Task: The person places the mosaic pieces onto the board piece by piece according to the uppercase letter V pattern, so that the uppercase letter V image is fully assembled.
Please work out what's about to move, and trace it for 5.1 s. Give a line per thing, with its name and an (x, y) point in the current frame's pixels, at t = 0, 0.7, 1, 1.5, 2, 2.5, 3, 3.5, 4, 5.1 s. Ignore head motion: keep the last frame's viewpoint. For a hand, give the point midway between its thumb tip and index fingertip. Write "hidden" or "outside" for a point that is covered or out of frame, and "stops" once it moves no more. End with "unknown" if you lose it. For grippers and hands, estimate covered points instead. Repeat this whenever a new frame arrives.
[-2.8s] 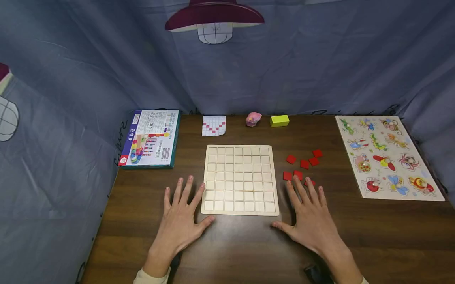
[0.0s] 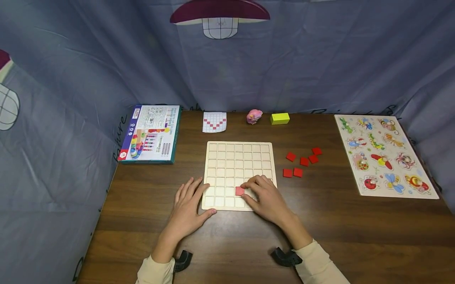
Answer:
red square mosaic tile: (298, 172) (298, 172) (298, 172) (297, 173) (295, 170) (263, 174) (232, 180) stops
right hand: (246, 193) (247, 192) (295, 176) (305, 175) (303, 174) (270, 177) (239, 182) (237, 183) (235, 182) (295, 175)

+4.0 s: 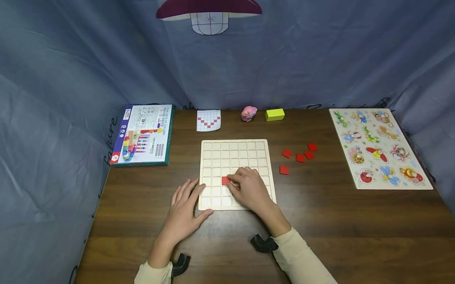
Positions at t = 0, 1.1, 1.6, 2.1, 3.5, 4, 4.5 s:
red square mosaic tile: (284, 170) (284, 170) (283, 169) (254, 168) (216, 171) stops
right hand: (232, 182) (291, 172) (290, 172) (261, 172) (221, 172) (234, 168) (313, 159)

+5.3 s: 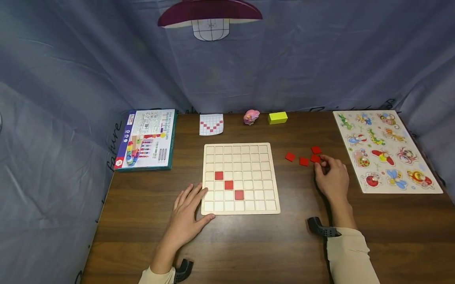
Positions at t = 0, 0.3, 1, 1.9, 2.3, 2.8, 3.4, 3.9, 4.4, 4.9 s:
red square mosaic tile: (315, 159) (315, 159) (316, 158) (251, 161) (220, 166) (210, 167) stops
right hand: (325, 161) (324, 161) (325, 161) (259, 162) (228, 167) (216, 166) (221, 165) (304, 160) (312, 164) (312, 164)

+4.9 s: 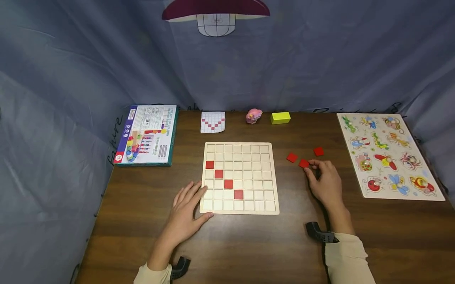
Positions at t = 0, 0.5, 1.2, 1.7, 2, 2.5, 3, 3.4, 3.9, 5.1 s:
red square mosaic tile: (304, 163) (306, 162) (266, 174) (249, 182) stops
red square mosaic tile: (292, 158) (292, 158) (292, 158) (292, 158) (292, 158) (292, 158) (292, 158) (292, 158) (291, 158) (261, 173)
right hand: (313, 166) (315, 165) (275, 175) (258, 184) (255, 185) (255, 185) (262, 178) (300, 161) (301, 161) (270, 174)

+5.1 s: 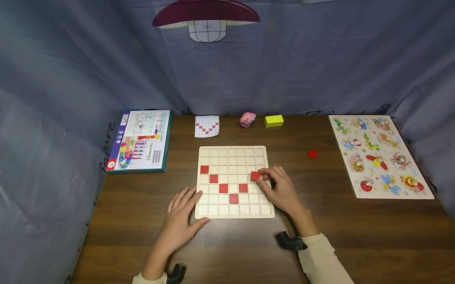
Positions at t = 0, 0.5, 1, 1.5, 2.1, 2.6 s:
right hand: (264, 177) (260, 178) (260, 178) (259, 178) (299, 159) (319, 155)

